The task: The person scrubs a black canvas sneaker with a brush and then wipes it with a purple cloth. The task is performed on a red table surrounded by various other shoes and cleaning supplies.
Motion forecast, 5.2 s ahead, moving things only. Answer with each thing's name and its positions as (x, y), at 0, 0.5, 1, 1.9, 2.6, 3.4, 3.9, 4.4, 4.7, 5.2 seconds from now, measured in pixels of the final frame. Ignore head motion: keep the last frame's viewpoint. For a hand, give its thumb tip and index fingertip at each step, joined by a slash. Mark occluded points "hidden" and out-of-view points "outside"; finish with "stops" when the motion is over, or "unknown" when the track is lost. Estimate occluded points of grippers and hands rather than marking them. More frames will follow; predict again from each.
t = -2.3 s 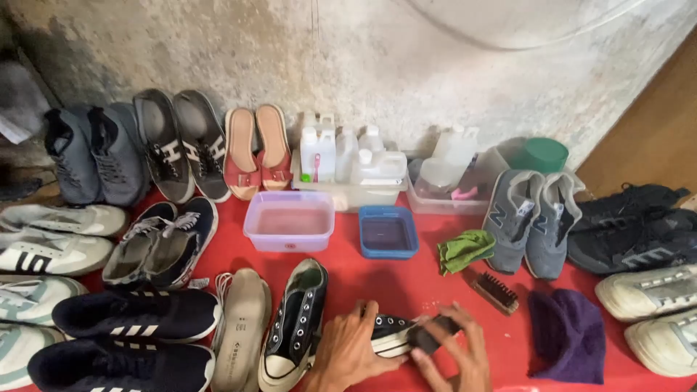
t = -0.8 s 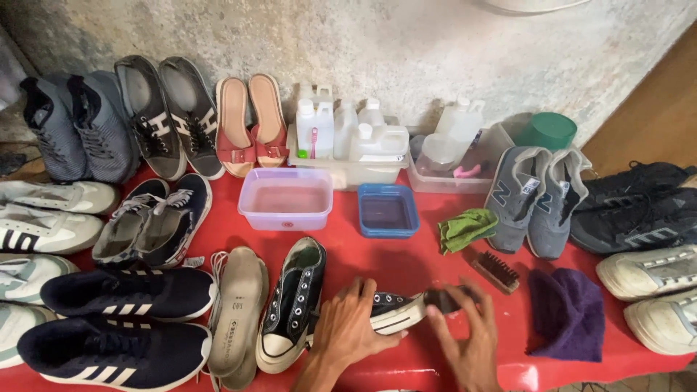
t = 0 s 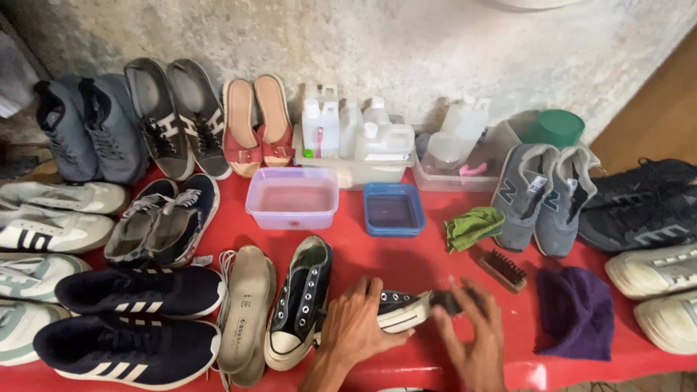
dark scrubbing brush: (451, 302) (448, 300) (441, 301) (445, 293) (445, 314) (436, 314) (440, 307) (450, 283) (441, 284) (437, 288)
right hand: (438, 313)/(452, 281) (429, 314)/(439, 288) (419, 317)/(424, 284) (423, 306)/(429, 282) (427, 330)/(441, 302) (415, 329)/(423, 305) (421, 320)/(426, 296) (437, 290)/(431, 270) (425, 294)/(419, 273) (420, 298)/(415, 280)

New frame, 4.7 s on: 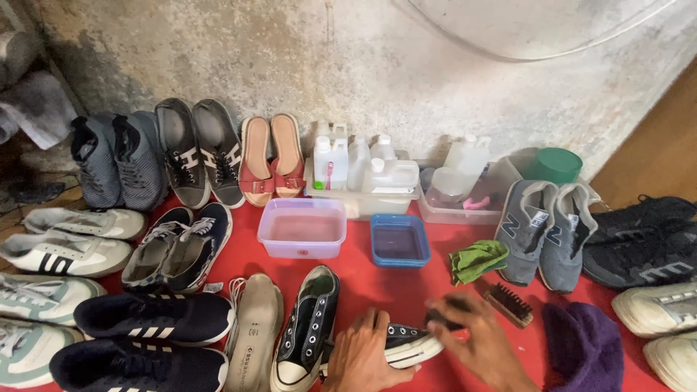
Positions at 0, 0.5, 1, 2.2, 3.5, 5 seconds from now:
dark scrubbing brush: (448, 317) (444, 321) (438, 321) (451, 316) (448, 321) (462, 338)
right hand: (432, 327)/(425, 305) (427, 331)/(422, 312) (421, 333)/(416, 310) (430, 332)/(434, 312) (431, 333)/(431, 317) (446, 349)/(458, 325)

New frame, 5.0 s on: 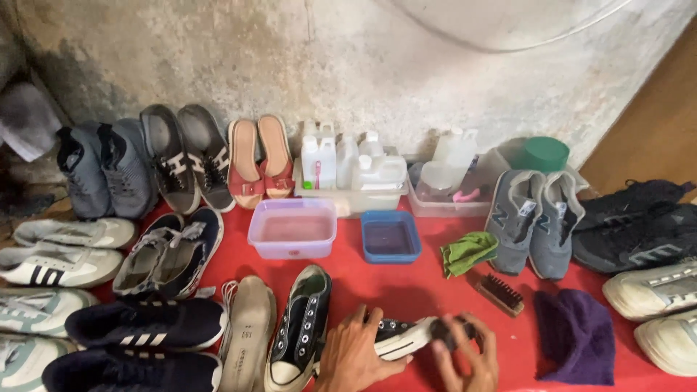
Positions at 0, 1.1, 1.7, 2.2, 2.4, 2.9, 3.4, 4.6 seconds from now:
dark scrubbing brush: (453, 332) (451, 328) (449, 331) (450, 324) (430, 335) (420, 329) (427, 324) (444, 339)
right hand: (438, 343)/(449, 319) (431, 338)/(439, 312) (426, 343)/(436, 320) (430, 335)/(437, 308) (409, 354)/(410, 325) (397, 348)/(396, 319) (409, 336)/(404, 310) (429, 353)/(439, 323)

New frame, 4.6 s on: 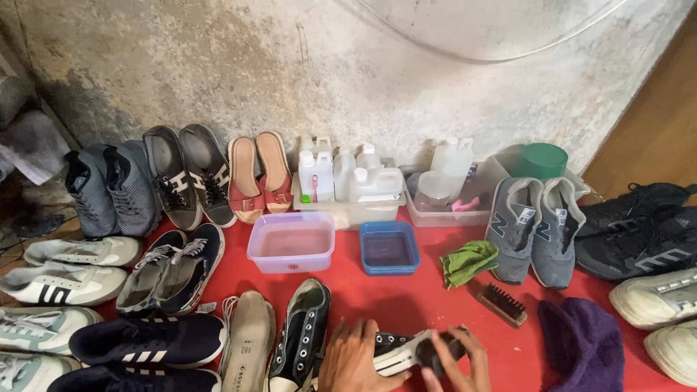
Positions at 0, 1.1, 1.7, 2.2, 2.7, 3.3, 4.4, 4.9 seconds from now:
dark scrubbing brush: (440, 351) (437, 330) (432, 333) (442, 321) (436, 326) (435, 322) (445, 342) (443, 347)
right hand: (426, 365)/(435, 335) (425, 342)/(425, 313) (422, 339)/(411, 313) (426, 323)/(424, 305) (419, 327)/(414, 312) (417, 333)/(417, 315) (429, 352)/(436, 323) (422, 355)/(431, 336)

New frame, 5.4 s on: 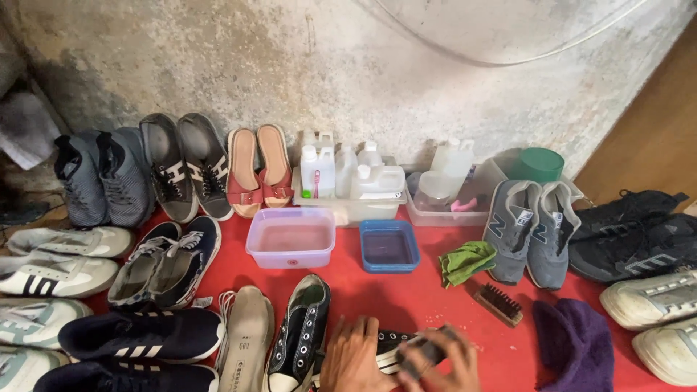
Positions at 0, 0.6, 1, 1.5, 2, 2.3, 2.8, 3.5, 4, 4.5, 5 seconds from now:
dark scrubbing brush: (426, 354) (433, 343) (436, 344) (441, 333) (424, 342) (425, 352) (436, 358) (448, 345) (450, 336) (444, 338) (428, 351)
left hand: (395, 375)/(374, 332) (410, 376)/(374, 333) (409, 379)/(375, 328) (412, 372)/(376, 330) (402, 377)/(376, 332) (406, 377)/(375, 331) (405, 381)/(374, 330) (377, 356)/(369, 330) (369, 349)/(367, 329) (371, 354)/(368, 332) (375, 350)/(372, 331)
right hand: (400, 369)/(403, 345) (414, 353)/(418, 330) (418, 354)/(418, 331) (419, 345)/(423, 324) (401, 359)/(403, 331) (402, 364)/(403, 346) (416, 364)/(414, 362) (442, 355)/(452, 330) (435, 348)/(438, 322) (419, 348)/(429, 325) (401, 352)/(401, 343)

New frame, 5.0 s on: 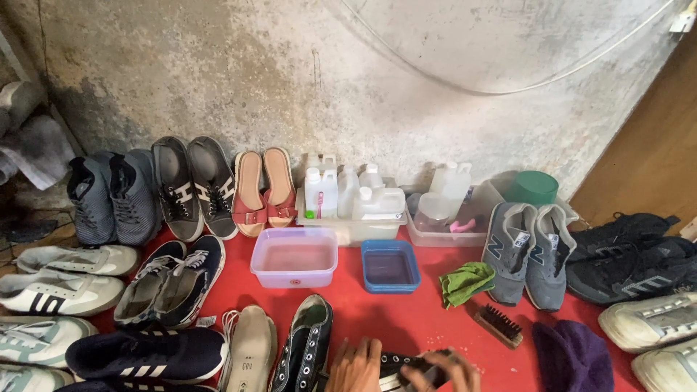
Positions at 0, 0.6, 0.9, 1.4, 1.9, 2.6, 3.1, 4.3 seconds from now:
dark scrubbing brush: (429, 373) (423, 369) (424, 364) (419, 365) (447, 347) (433, 349) (422, 368) (439, 367)
left hand: (377, 373)/(374, 353) (392, 384)/(376, 352) outside/(377, 358) outside/(379, 360) outside/(376, 353) outside/(377, 353) outside/(380, 355) outside/(376, 353)
right hand: (402, 374)/(402, 366) (398, 381)/(403, 356) (406, 379)/(402, 353) (402, 387)/(398, 359) (434, 363)/(433, 337) (427, 362)/(412, 347) (416, 389)/(405, 362) (415, 379)/(424, 356)

